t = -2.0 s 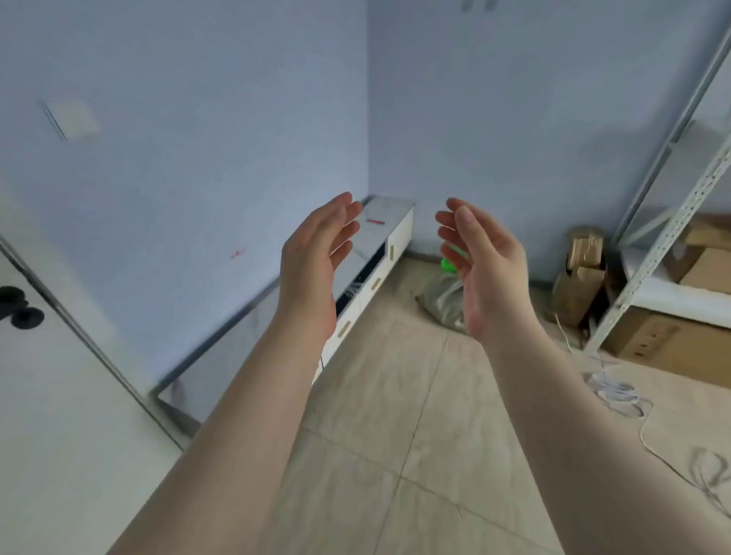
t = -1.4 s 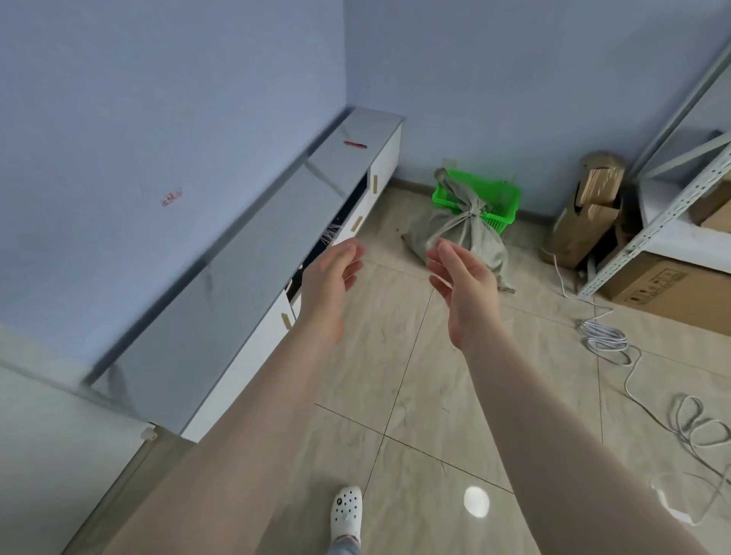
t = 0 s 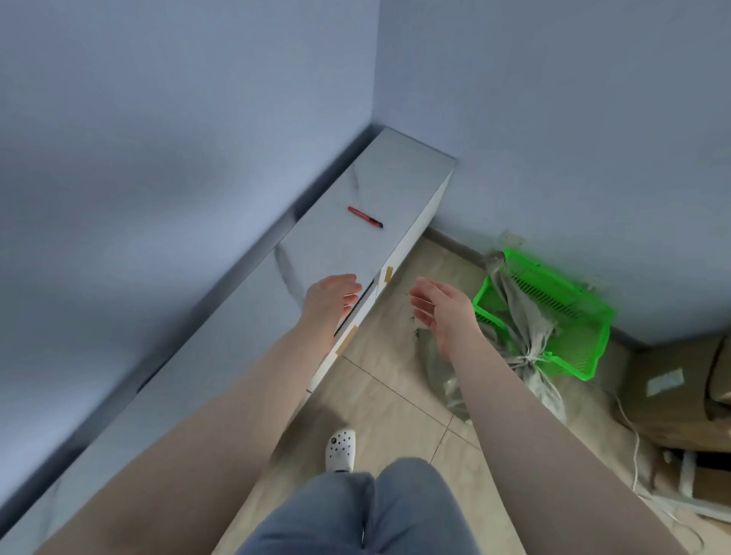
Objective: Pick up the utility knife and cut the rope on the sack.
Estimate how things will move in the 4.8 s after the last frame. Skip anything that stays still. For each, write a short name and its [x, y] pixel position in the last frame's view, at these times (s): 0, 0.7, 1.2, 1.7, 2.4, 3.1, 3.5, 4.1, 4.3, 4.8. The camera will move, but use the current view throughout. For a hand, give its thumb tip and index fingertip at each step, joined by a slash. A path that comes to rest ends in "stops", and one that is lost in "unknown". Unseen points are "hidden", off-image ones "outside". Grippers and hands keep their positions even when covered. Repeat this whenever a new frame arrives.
red utility knife: [365, 216] [365, 216] [363, 216] [373, 208] [468, 271] [556, 390] [558, 389] [572, 378] [581, 379] [585, 377]
grey-green woven sack: [503, 355] [503, 355] [503, 355] [503, 355] [503, 355] [503, 355] [501, 370] [530, 359] [534, 357] [540, 353]
thin white tie cord: [528, 360] [528, 360] [528, 360] [528, 360] [528, 360] [528, 360] [524, 359] [554, 350] [560, 351] [567, 345]
left hand: [340, 288]/[355, 280] [358, 204]/[358, 210] [357, 213]/[356, 218] [371, 197]/[375, 200] [470, 260]/[473, 263] [536, 367]/[517, 350] [529, 356]/[513, 362] [557, 350]/[559, 364] [563, 348]/[559, 363] [566, 342]/[568, 359]
right hand: [417, 282]/[417, 283] [385, 201]/[391, 205] [372, 220]/[375, 215] [375, 212]/[375, 214] [467, 268]/[462, 271] [554, 392]/[547, 390] [557, 390]/[551, 388] [576, 383]/[563, 379] [584, 382]/[570, 377] [587, 377]/[574, 372]

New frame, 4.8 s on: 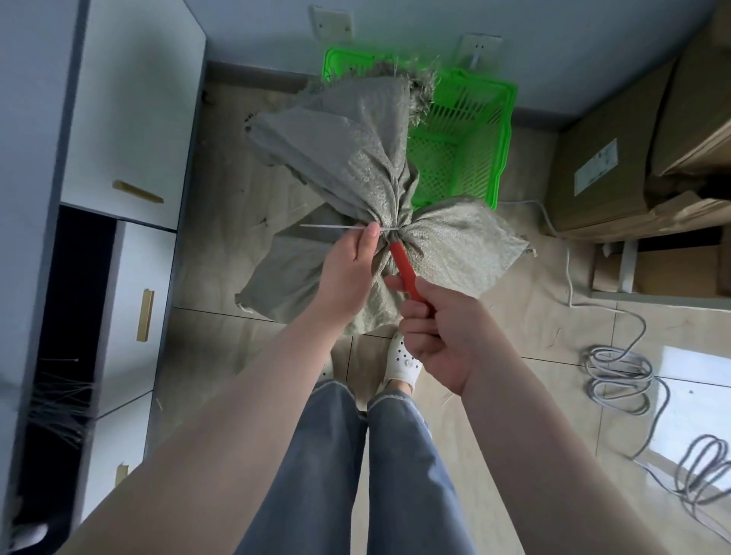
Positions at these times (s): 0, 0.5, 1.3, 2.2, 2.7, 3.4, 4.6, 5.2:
red utility knife: [409, 280] [400, 250] [413, 247] [413, 252] [433, 225] [455, 225] [467, 225] [456, 206]
grey-green woven sack: [383, 229] [386, 222] [390, 223] [386, 218] [390, 214] [391, 221] [366, 212] [375, 214]
thin white tie cord: [371, 228] [368, 204] [390, 214] [389, 209] [424, 185] [421, 197] [409, 214] hidden
left hand: [372, 221]/[378, 255] [377, 194]/[387, 234] [394, 200]/[403, 232] [384, 183]/[393, 226] [395, 221]/[410, 236] [386, 207]/[407, 230] [402, 203]/[373, 242] [340, 253]/[346, 253]
right hand: [413, 279]/[386, 283] [404, 264]/[382, 259] [417, 256]/[403, 259] [415, 262]/[399, 265] [436, 234]/[416, 239] [453, 231]/[443, 232] [466, 233]/[455, 243] [402, 239]/[430, 221]

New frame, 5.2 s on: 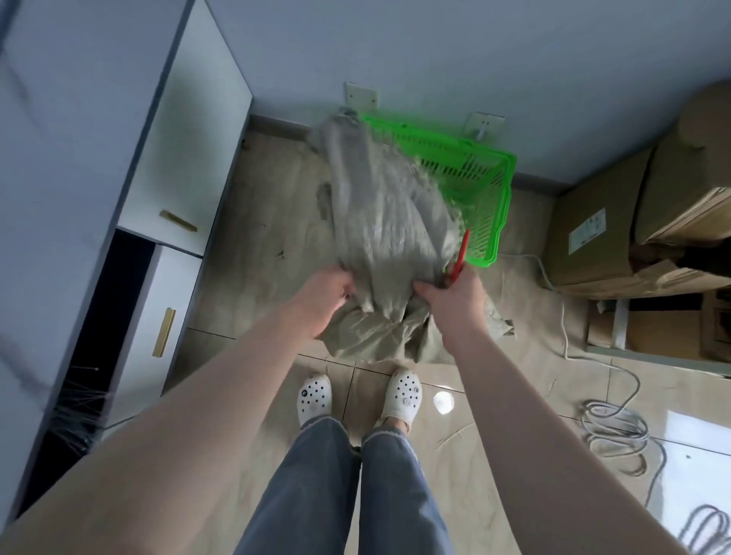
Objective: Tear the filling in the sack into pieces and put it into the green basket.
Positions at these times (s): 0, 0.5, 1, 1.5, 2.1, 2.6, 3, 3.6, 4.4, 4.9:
red utility knife: [460, 259] [496, 255] [495, 246] [544, 253] [569, 85] [499, 134] [520, 114] [522, 98] [517, 115] [525, 129]
grey-green woven sack: [388, 257] [388, 254] [387, 267] [387, 284] [409, 256] [392, 263] [393, 257] [397, 253] [399, 263] [399, 264]
left hand: [358, 290]/[363, 290] [389, 267]/[367, 249] [308, 186]/[334, 200] [316, 204]/[332, 182] [405, 160]/[398, 128] [380, 108]/[334, 122] [384, 124]/[404, 129] [447, 148]/[383, 96] [426, 159]/[438, 115] [417, 173]/[430, 166]
right hand: [413, 282]/[438, 269] [449, 270]/[473, 269] [435, 271]/[468, 250] [529, 278]/[524, 272] [502, 114]/[523, 125] [417, 165]/[469, 159] [425, 131]/[475, 135] [465, 100]/[475, 128] [442, 117]/[466, 139] [458, 133]/[448, 141]

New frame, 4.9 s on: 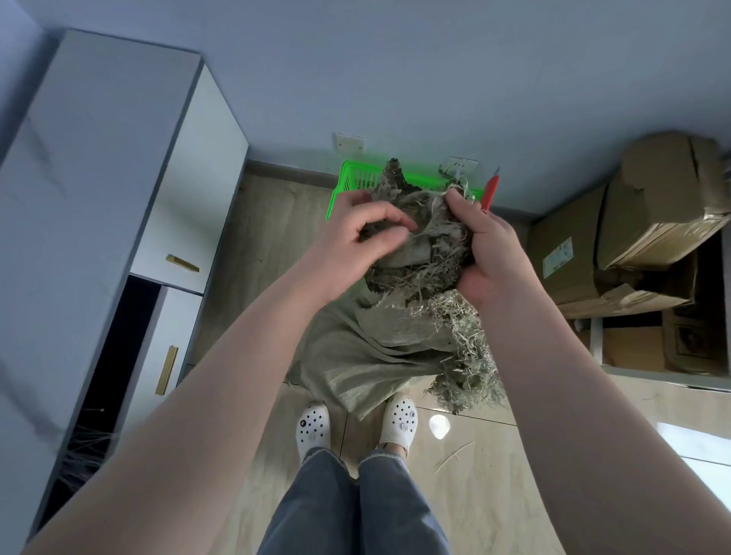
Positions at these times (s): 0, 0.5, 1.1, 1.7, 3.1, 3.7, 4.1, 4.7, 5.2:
red utility knife: [488, 198] [512, 191] [430, 261] [447, 235] [443, 251] [437, 253] [446, 246] [472, 204] [533, 242]
grey-green woven sack: [394, 307] [392, 306] [389, 309] [396, 307] [403, 316] [397, 322] [403, 325] [402, 304] [405, 315]
left hand: [406, 236]/[416, 230] [401, 239]/[392, 228] [402, 237]/[391, 226] [414, 240]/[420, 209] [397, 220]/[401, 233] [402, 239]/[405, 259] [417, 247]/[421, 264] [403, 228]/[408, 203] [394, 169]/[343, 162]
right hand: [436, 202]/[429, 205] [475, 186]/[474, 207] [439, 262]/[429, 309] [447, 226]/[429, 263] [450, 239]/[434, 271] [443, 244]/[429, 269] [450, 243]/[438, 270] [412, 245]/[451, 230] [484, 233]/[500, 251]

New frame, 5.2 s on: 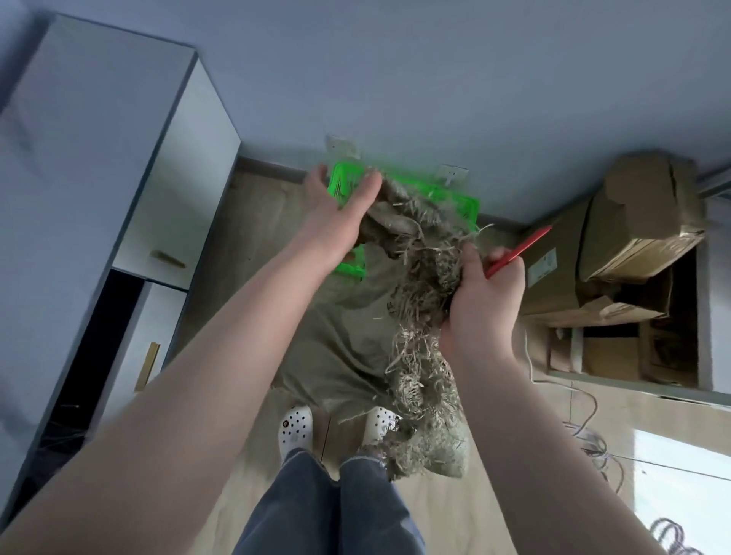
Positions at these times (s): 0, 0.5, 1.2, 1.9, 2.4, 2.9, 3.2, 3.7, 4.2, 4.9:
red utility knife: [514, 254] [509, 253] [507, 245] [481, 231] [497, 231] [468, 231] [501, 237] [455, 252] [416, 280] [416, 278]
grey-green woven sack: [388, 320] [406, 321] [409, 323] [398, 316] [397, 318] [398, 319] [399, 316] [394, 307] [388, 311] [383, 316]
left hand: [382, 176]/[332, 167] [400, 235]/[398, 262] [396, 257]/[412, 220] [393, 263]/[393, 249] [396, 252]/[383, 255] [385, 254]/[406, 249] [403, 261]/[392, 249] [387, 244]/[382, 249] stops
right hand: [468, 243]/[482, 262] [445, 256]/[476, 253] [460, 231]/[469, 253] [412, 239]/[440, 235] [429, 233]/[439, 230] [408, 255]/[421, 245] [433, 250]/[445, 240] [463, 262]/[449, 295] [418, 275]/[407, 305] [418, 269]/[406, 299]

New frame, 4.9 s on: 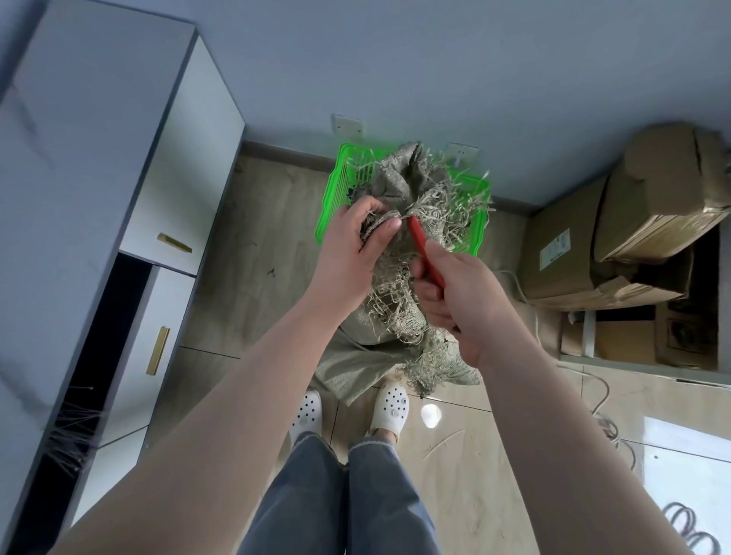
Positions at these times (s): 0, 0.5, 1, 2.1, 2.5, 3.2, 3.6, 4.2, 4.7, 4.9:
red utility knife: [425, 252] [432, 257] [447, 246] [519, 226] [516, 234] [412, 292] [415, 273] [460, 214] [494, 228] [507, 233]
grey-green woven sack: [391, 292] [400, 309] [405, 312] [397, 293] [411, 300] [391, 302] [386, 300] [389, 321] [373, 307] [377, 312]
left hand: [398, 217]/[393, 221] [408, 228]/[413, 248] [418, 227]/[427, 236] [345, 189]/[345, 167] [429, 280]/[392, 205] [383, 251]/[379, 251] [390, 253]/[396, 230] [348, 273]/[357, 289] [313, 204]/[321, 188] [313, 181]/[272, 167]
right hand: [427, 243]/[415, 273] [437, 250]/[424, 277] [450, 236]/[440, 263] [473, 228]/[494, 241] [468, 227]/[483, 245] [415, 298]/[421, 333] [410, 260]/[409, 291] [435, 224]/[443, 249] [409, 264]/[420, 259] [454, 255]/[450, 259]

